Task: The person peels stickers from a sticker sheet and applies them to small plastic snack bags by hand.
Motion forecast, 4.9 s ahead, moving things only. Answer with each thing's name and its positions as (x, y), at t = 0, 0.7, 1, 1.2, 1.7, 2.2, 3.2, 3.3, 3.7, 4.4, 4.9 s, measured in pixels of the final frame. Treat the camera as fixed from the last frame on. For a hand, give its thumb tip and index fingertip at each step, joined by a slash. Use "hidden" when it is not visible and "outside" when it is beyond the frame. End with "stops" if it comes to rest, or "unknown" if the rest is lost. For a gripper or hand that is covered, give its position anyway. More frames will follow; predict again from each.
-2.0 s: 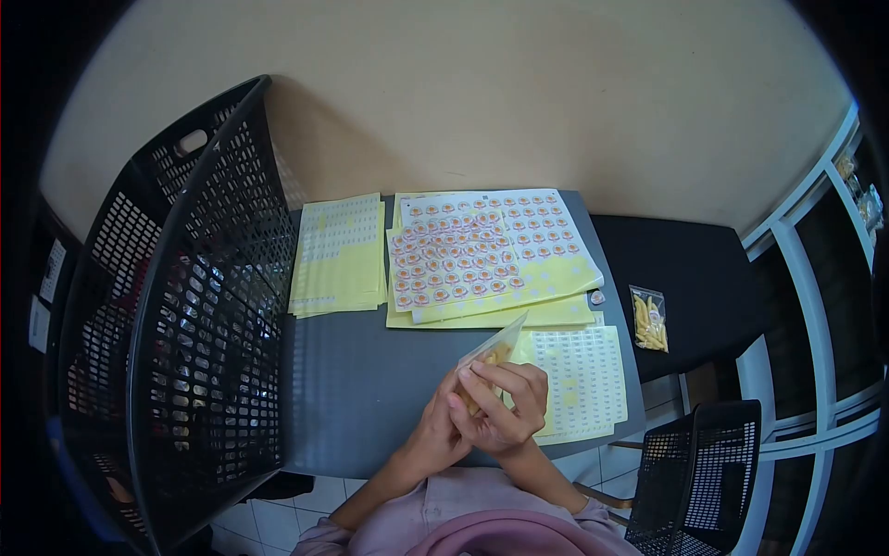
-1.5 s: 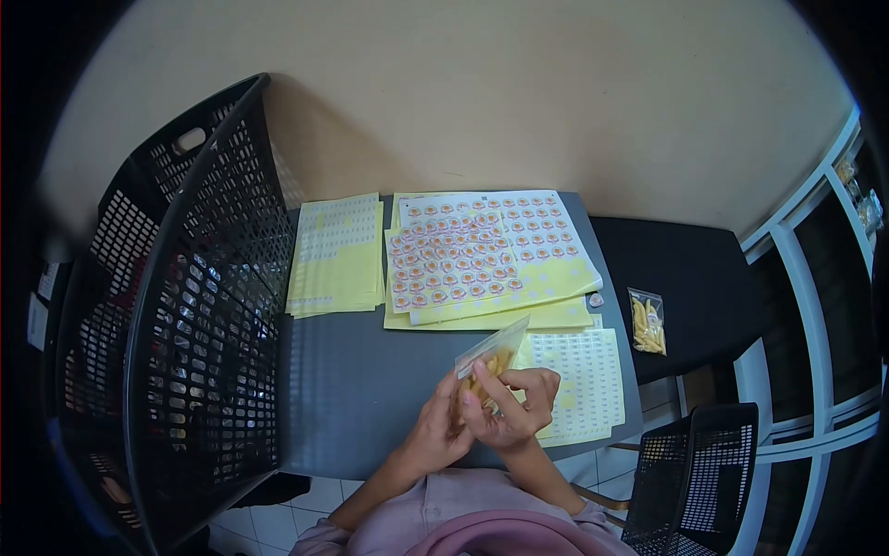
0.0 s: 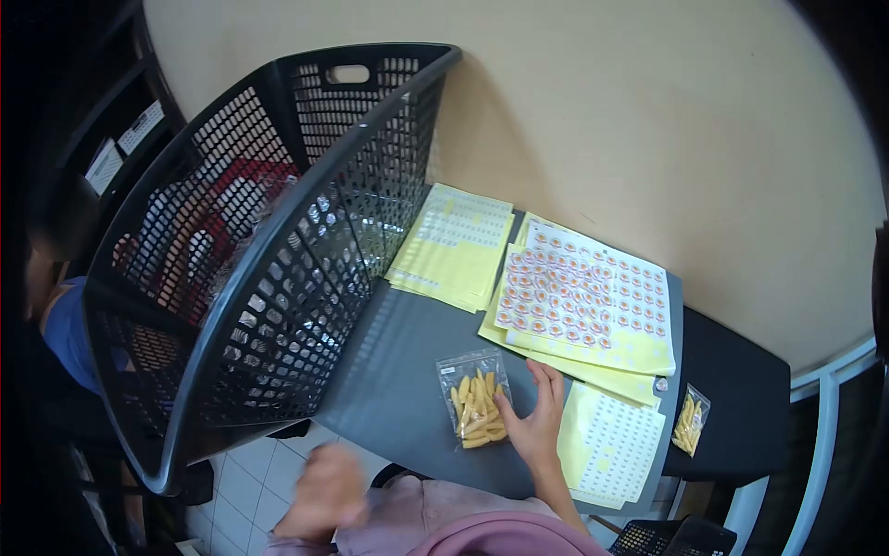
small sheet of round stickers: (556, 297) (559, 297) (559, 310) (559, 318) (549, 339) (541, 353) (537, 361) (536, 363) (533, 369) stops
round logo sticker: hidden hidden hidden hidden hidden hidden hidden hidden (536, 319) (538, 319) (555, 304)
left hand: (366, 482)/(363, 489) (512, 308)/(491, 279) (520, 329)/(522, 302) (519, 326)/(524, 304) (505, 316)/(512, 300) (513, 316)/(518, 311) (513, 321)/(517, 313) (519, 327)/(520, 312) stops
right hand: (502, 397)/(535, 362) (553, 358)/(568, 339) (550, 357)/(562, 331) (550, 363)/(550, 348) (534, 347)/(536, 334) (533, 320)/(535, 299) (542, 327)/(540, 311) (539, 329)/(537, 315) (539, 324)/(537, 315) (541, 314)/(540, 312) (550, 298)/(550, 298)

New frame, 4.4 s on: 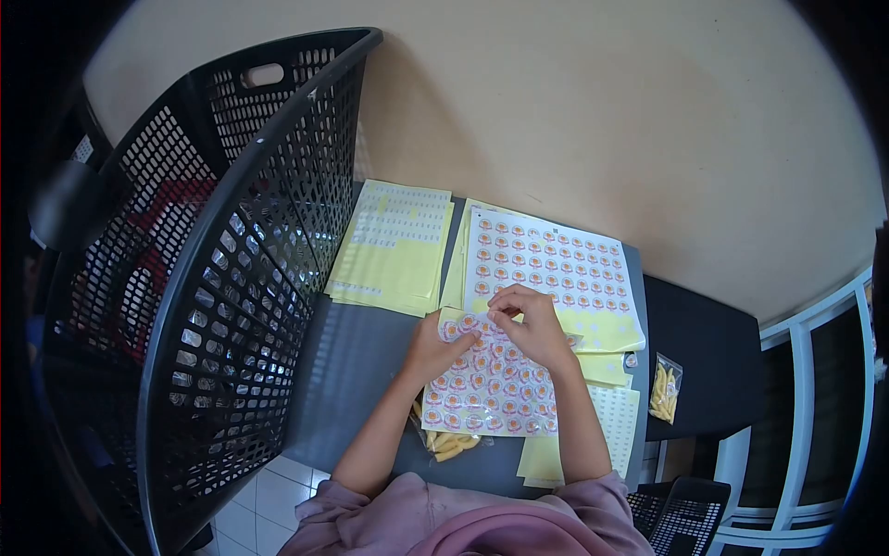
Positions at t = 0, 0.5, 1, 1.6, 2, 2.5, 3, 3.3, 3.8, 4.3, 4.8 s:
clear bag of yellow snack sticks: (449, 445) (449, 445) (449, 445) (453, 433) (443, 447) (516, 471) (493, 442) (490, 440) (494, 421) (521, 394) (529, 416)
small sheet of round stickers: (493, 377) (492, 376) (499, 312) stops
round logo sticker: (493, 320) (510, 301) (565, 346) (479, 423) (471, 437) (501, 442) (527, 425) (525, 428) (518, 416) (512, 397) (538, 398)
left hand: (477, 336)/(474, 317) (472, 334)/(467, 315) (480, 272)/(469, 247) (421, 435)/(411, 420) (427, 442)/(413, 414) (477, 458)/(471, 413) (495, 435)/(482, 414) (497, 426)/(486, 413) (503, 417)/(487, 399) (501, 416)/(481, 366) (508, 428)/(498, 375)
right hand: (496, 313)/(495, 311) (504, 295)/(504, 294) (565, 350)/(567, 351) (484, 427)/(479, 419) (478, 445)/(478, 433) (509, 447)/(506, 449) (529, 437)/(535, 439) (525, 440)/(533, 448) (508, 430)/(517, 436) (517, 416)/(527, 398) (549, 407)/(552, 402)

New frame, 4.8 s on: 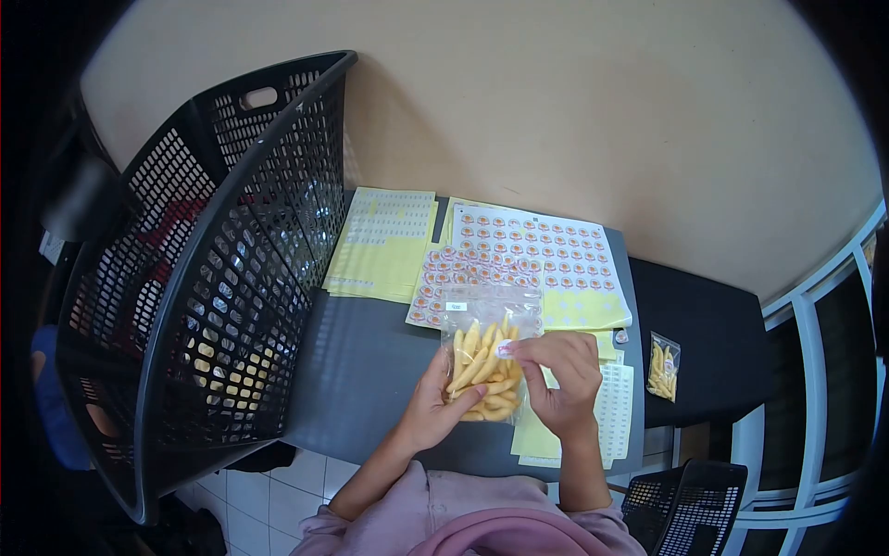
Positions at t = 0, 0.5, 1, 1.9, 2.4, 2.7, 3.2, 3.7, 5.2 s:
clear bag of yellow snack sticks: (486, 353) (491, 366) (516, 367) (622, 393) (688, 375) (695, 367) (690, 377) stops
clear bag of yellow snack sticks: hidden hidden hidden hidden hidden hidden (187, 360) (187, 360) (552, 18)
round logo sticker: (504, 349) (492, 369) (517, 376) (633, 397) (694, 372) hidden hidden hidden hidden
left hand: (484, 387)/(472, 337) (483, 396)/(479, 346) (507, 374)/(511, 349) (621, 403)/(612, 363) (496, 376)/(476, 342) (389, 445)/(349, 408) unknown
right hand: (518, 359)/(517, 351) (512, 380)/(503, 372) (519, 409)/(511, 392) (619, 431)/(645, 392) (692, 390)/(709, 373) (691, 375)/(712, 357) (430, 380)/(412, 344) (335, 420)/(327, 397) (581, 406)/(591, 389)

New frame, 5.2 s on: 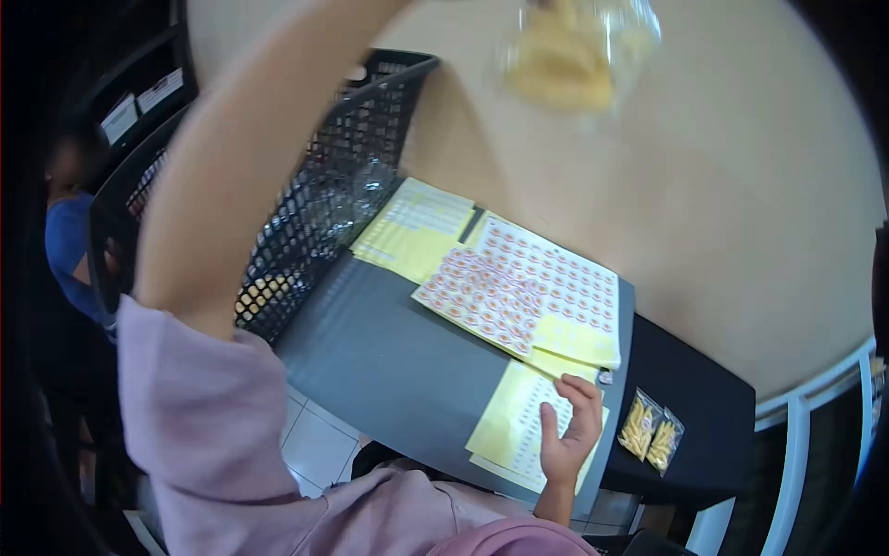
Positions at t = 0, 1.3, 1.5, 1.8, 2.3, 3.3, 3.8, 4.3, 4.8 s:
clear bag of yellow snack sticks: (572, 56) (524, 358) (521, 358) (515, 363) (518, 364) (530, 358) (542, 366) (545, 378) (512, 370)
left hand: outside (531, 347)/(536, 284) (532, 349)/(540, 277) (534, 358)/(540, 297) (533, 355)/(520, 310) (532, 333)/(507, 284) (529, 324)/(501, 278) (534, 327)/(503, 282) (509, 349)/(523, 326)
right hand: (543, 404)/(556, 388) (540, 349)/(550, 345) (538, 354)/(548, 349) (540, 359)/(550, 357) (539, 359)/(547, 354) (554, 356)/(563, 355) (576, 365)/(582, 364) (596, 386)/(585, 373) (613, 402)/(605, 370)

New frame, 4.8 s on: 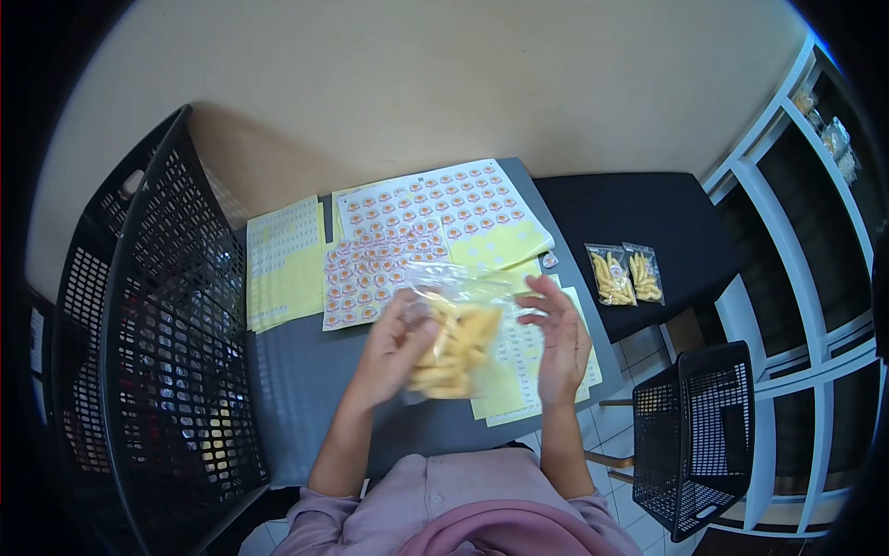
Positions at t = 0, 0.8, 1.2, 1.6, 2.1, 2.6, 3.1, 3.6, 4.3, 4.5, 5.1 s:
clear bag of yellow snack sticks: (453, 336) (387, 375) (387, 375) (387, 375) (387, 375) (391, 374) (428, 358) (453, 347) (452, 345) (452, 347) (435, 366)
yellow sheet of small white labels: (525, 356) (530, 349) (537, 344) (532, 344) (529, 349) (529, 338) stops
small white label: hidden hidden hidden hidden (521, 359) (514, 358) (448, 358) (439, 354) (426, 353) (429, 358) (416, 354)
left hand: (433, 327)/(430, 291) (453, 383)/(445, 350) (504, 358)/(491, 337) (502, 365)/(495, 345) (497, 368)/(486, 341) (377, 376)/(345, 350) (430, 381)/(408, 345) (453, 388)/(424, 348) (456, 391)/(419, 348) (457, 397)/(423, 355) (437, 392)/(398, 352)
right hand: (572, 308)/(542, 278) (490, 381)/(512, 346) (510, 376)/(516, 350) (515, 368)/(520, 356) (525, 358)/(525, 356) (518, 356)/(517, 354) (443, 358)/(448, 352) (431, 363)/(432, 362) (416, 374)/(417, 357) (426, 372)/(432, 351) (440, 354)/(439, 334)

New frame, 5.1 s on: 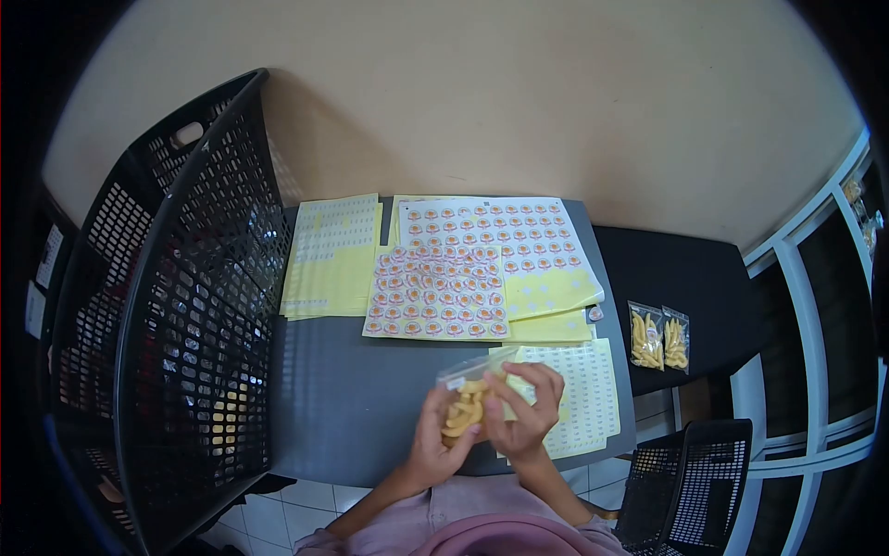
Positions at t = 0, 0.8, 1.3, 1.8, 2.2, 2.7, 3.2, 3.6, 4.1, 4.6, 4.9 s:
clear bag of yellow snack sticks: (471, 398) (467, 418) (467, 418) (467, 418) (467, 418) (467, 418) (467, 418) (467, 418) (467, 418) (480, 402) (490, 401)
round logo sticker: hidden hidden hidden (408, 256) (406, 252) (410, 252) (435, 246) (447, 265) (477, 417) (489, 410) (493, 406)
small white label: (454, 382) (451, 381) (451, 381) (451, 381) (451, 381) (451, 381) (451, 381) (451, 381) (451, 381) (463, 362) (474, 357)
left hand: (471, 425)/(443, 381) (383, 270)/(357, 252) (392, 257)/(387, 247) (397, 258)/(388, 237) (396, 256)/(387, 240) (395, 259)/(383, 242) (393, 261)/(380, 244) (394, 241)/(372, 203) (437, 420)/(419, 401) (466, 423)/(462, 399) (473, 418)/(472, 391)
right hand: (488, 394)/(492, 375) (422, 257)/(415, 242) (404, 261)/(406, 245) (406, 261)/(409, 248) (405, 260)/(406, 249) (412, 253)/(417, 251) (427, 244)/(428, 245) (452, 265)/(452, 259) (493, 415)/(489, 409) (506, 408)/(504, 406) (510, 408)/(507, 405)

